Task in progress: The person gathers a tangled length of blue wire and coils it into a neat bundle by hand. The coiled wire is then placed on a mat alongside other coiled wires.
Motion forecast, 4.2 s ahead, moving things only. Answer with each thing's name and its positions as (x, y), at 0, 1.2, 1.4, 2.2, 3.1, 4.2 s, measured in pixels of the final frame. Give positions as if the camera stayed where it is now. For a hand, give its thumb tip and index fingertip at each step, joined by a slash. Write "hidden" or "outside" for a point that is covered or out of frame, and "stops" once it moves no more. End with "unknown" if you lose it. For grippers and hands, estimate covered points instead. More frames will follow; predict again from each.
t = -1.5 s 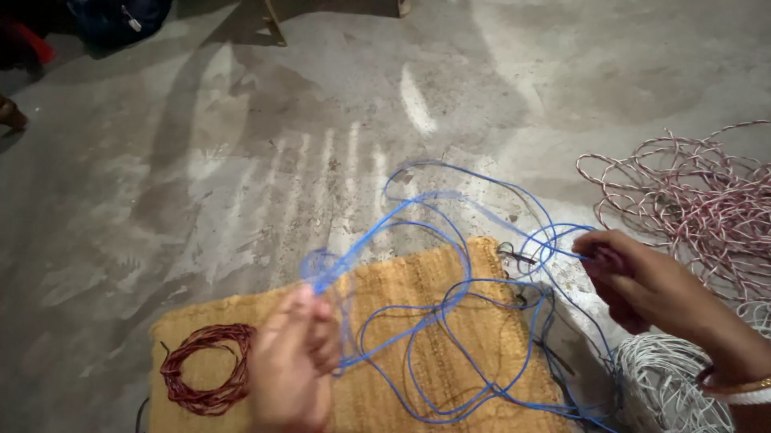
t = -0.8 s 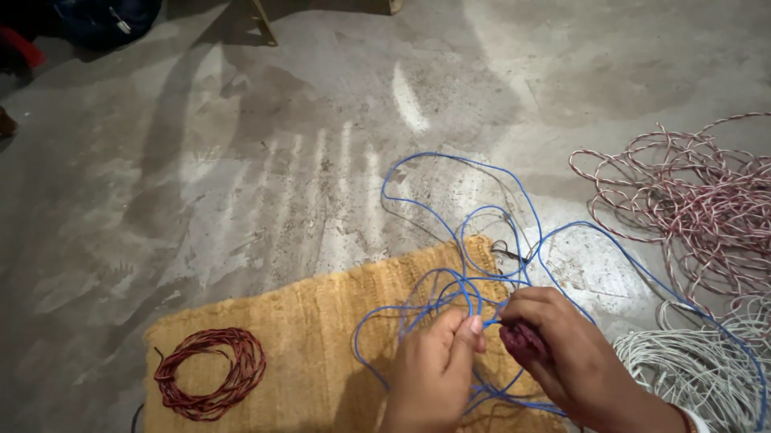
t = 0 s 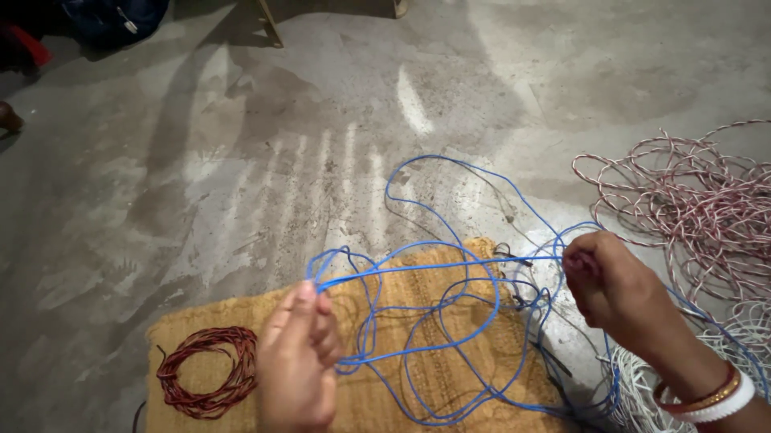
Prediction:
blue wire: (404, 301) (435, 310) (427, 311) (412, 310) (302, 278) (461, 302)
maroon cloth: (583, 272) (533, 351) (529, 360) (553, 321) (597, 270) (532, 347)
left hand: (303, 288)/(320, 308) (451, 328)/(446, 348) (451, 327)/(439, 343) (318, 299)/(337, 322) (196, 313)/(219, 314) (485, 327)/(474, 347)
right hand: (562, 265)/(570, 259) (520, 334)/(511, 306) (510, 352)/(503, 320) (542, 319)/(541, 313) (593, 276)/(590, 268) (517, 352)/(511, 321)

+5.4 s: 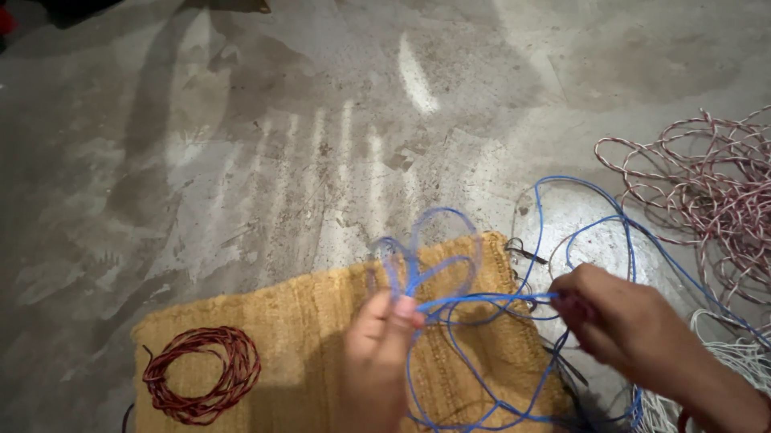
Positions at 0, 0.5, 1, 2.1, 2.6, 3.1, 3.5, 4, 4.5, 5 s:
blue wire: (434, 295) (311, 275) (427, 291) (393, 288) (310, 279) (250, 293) (336, 275) (463, 308) (473, 317) (476, 321)
maroon cloth: (573, 313) (648, 253) (639, 279) (568, 308) (639, 262) (644, 260) (579, 350) (574, 350) (533, 374) (587, 314)
left hand: (403, 302)/(418, 310) (244, 304)/(267, 316) (430, 298)/(431, 320) (335, 289)/(353, 309) (226, 298)/(253, 309) (161, 326)/(190, 321) (302, 288)/(324, 294) (469, 335)/(478, 352) (493, 357)/(477, 352) (483, 340)/(485, 350)
right hand: (554, 309)/(556, 300) (631, 260)/(628, 243) (609, 278)/(600, 246) (547, 311)/(549, 296) (621, 258)/(624, 240) (630, 261)/(627, 243) (571, 350)/(556, 337) (567, 351)/(552, 331) (518, 377)/(510, 353) (570, 313)/(569, 287)

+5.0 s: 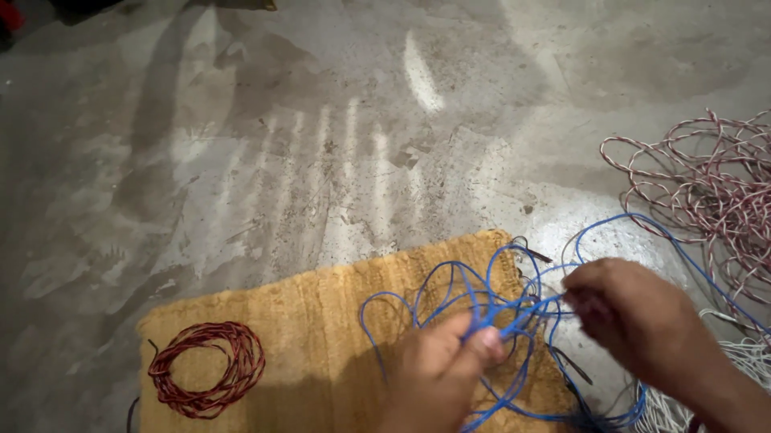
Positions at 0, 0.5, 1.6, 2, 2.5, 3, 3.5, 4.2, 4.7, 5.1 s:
blue wire: (482, 319) (379, 283) (484, 316) (424, 292) (497, 335) (510, 346) (506, 329) (492, 287) (461, 294) (461, 311)
maroon cloth: (593, 313) (674, 254) (549, 352) (598, 276) (548, 379) (538, 362) (568, 314) (528, 381) (494, 359) (627, 260)
left hand: (489, 337)/(491, 348) (323, 294)/(343, 309) (491, 328)/(485, 334) (405, 295)/(413, 312) (509, 370)/(499, 372) (498, 346)/(494, 355) (473, 336)/(475, 374) (438, 300)/(456, 331) (394, 293)/(418, 324) (383, 293)/(400, 319)
right hand: (575, 311)/(576, 286) (650, 252)/(655, 222) (539, 358)/(527, 319) (580, 277)/(588, 260) (538, 400)/(520, 342) (527, 375)/(503, 338) (564, 309)/(549, 284) (523, 379)/(524, 345) (499, 365)/(490, 330) (606, 280)/(635, 247)

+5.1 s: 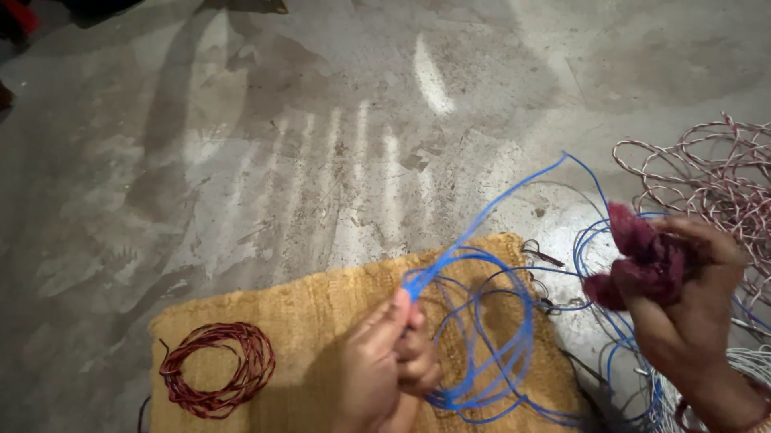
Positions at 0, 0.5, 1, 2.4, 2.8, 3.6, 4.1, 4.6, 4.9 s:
blue wire: (470, 313) (520, 345) (464, 319) (491, 329) (379, 293) (322, 268) (406, 272) (500, 304) (505, 313)
maroon cloth: (641, 262) (540, 344) (593, 283) (587, 306) (654, 251) (590, 314) (575, 423) (571, 361) (546, 372)
left hand: (392, 294)/(409, 321) (514, 351)/(512, 381) (381, 321)/(387, 357) (424, 318)/(427, 356) (254, 305)/(273, 344) (239, 295)/(272, 307) (392, 295)/(412, 316) (501, 331)/(497, 345) (507, 339)/(507, 352)
right hand: (619, 283)/(649, 249) (547, 350)/(523, 312) (586, 288)/(578, 268) (576, 316)/(567, 280) (636, 245)/(637, 230) (585, 322)/(569, 305) outside/(534, 405) (558, 362)/(544, 331) (536, 374)/(529, 341)

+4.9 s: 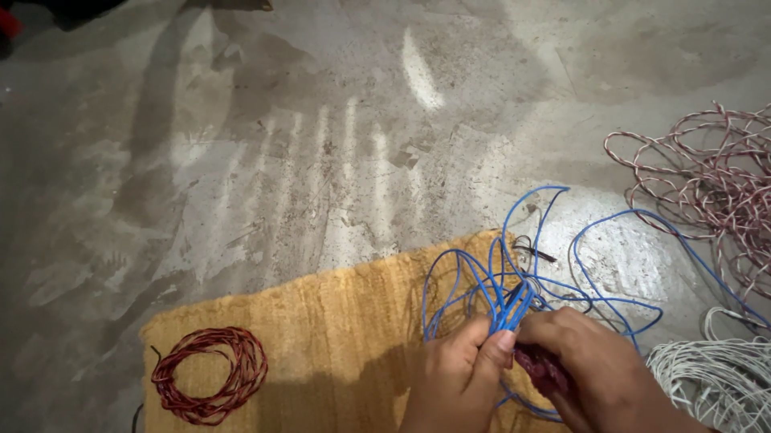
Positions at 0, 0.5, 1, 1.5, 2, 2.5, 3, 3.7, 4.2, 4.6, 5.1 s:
blue wire: (500, 310) (431, 297) (377, 282) (453, 299) (488, 312) (384, 285) (467, 299) (510, 327) (385, 285) (301, 278) (298, 283)
maroon cloth: (542, 369) (595, 284) (660, 238) (627, 298) (535, 356) (594, 276) (584, 325) (569, 307) (591, 272) (661, 231) (737, 224)
left hand: (503, 337)/(503, 349) (368, 295)/(382, 316) (298, 290)/(321, 316) (443, 313)/(445, 339) (485, 324)/(498, 342) (322, 285)/(347, 306) (447, 332)/(452, 357) (513, 342)/(517, 366) (275, 290)/(306, 307) (191, 311)/(214, 323) (200, 306)/(228, 311)
right hand: (532, 370)/(525, 339) (573, 280)/(581, 268) (640, 235)/(648, 224) (638, 273)/(646, 242) (525, 354)/(513, 333) (577, 264)/(578, 256) (580, 315)/(575, 277) (549, 302)/(548, 282) (569, 265)/(573, 256) (644, 232)/(648, 219) (679, 222)/(689, 198)

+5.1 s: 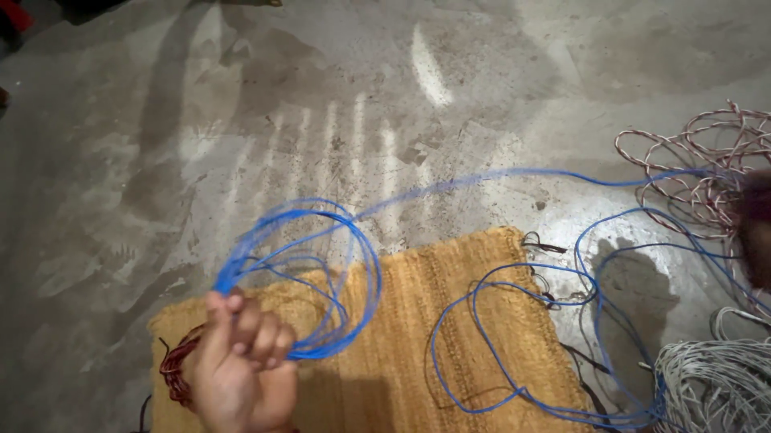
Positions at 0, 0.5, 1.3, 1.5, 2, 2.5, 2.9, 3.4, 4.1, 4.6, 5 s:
blue wire: (304, 277) (437, 290) (452, 292) (490, 307) (476, 307) (311, 274) (339, 271) (481, 302) (437, 295) (337, 299) (299, 291)
maroon cloth: (754, 223) (643, 285) (561, 318) (542, 332) (549, 339) (532, 283) (649, 250) (560, 347) (570, 298) (661, 236) (653, 250)
left hand: (205, 299)/(234, 304) (410, 302)/(422, 325) (419, 305)/(434, 331) (480, 318)/(486, 346) (423, 297)/(437, 326) (201, 300)/(234, 310) (280, 295)/(294, 310) (474, 320)/(481, 344) (378, 305)/(395, 330) (197, 317)/(215, 347) (195, 309)/(223, 317)
right hand: (693, 220)/(705, 195) (615, 298)/(640, 237) (548, 338)/(548, 290) (532, 354)/(526, 310) (545, 349)/(530, 318) (544, 310)/(536, 294) (629, 252)/(622, 223) (545, 334)/(526, 307) (553, 300)/(550, 280) (649, 248)/(656, 225) (635, 257)/(642, 244)

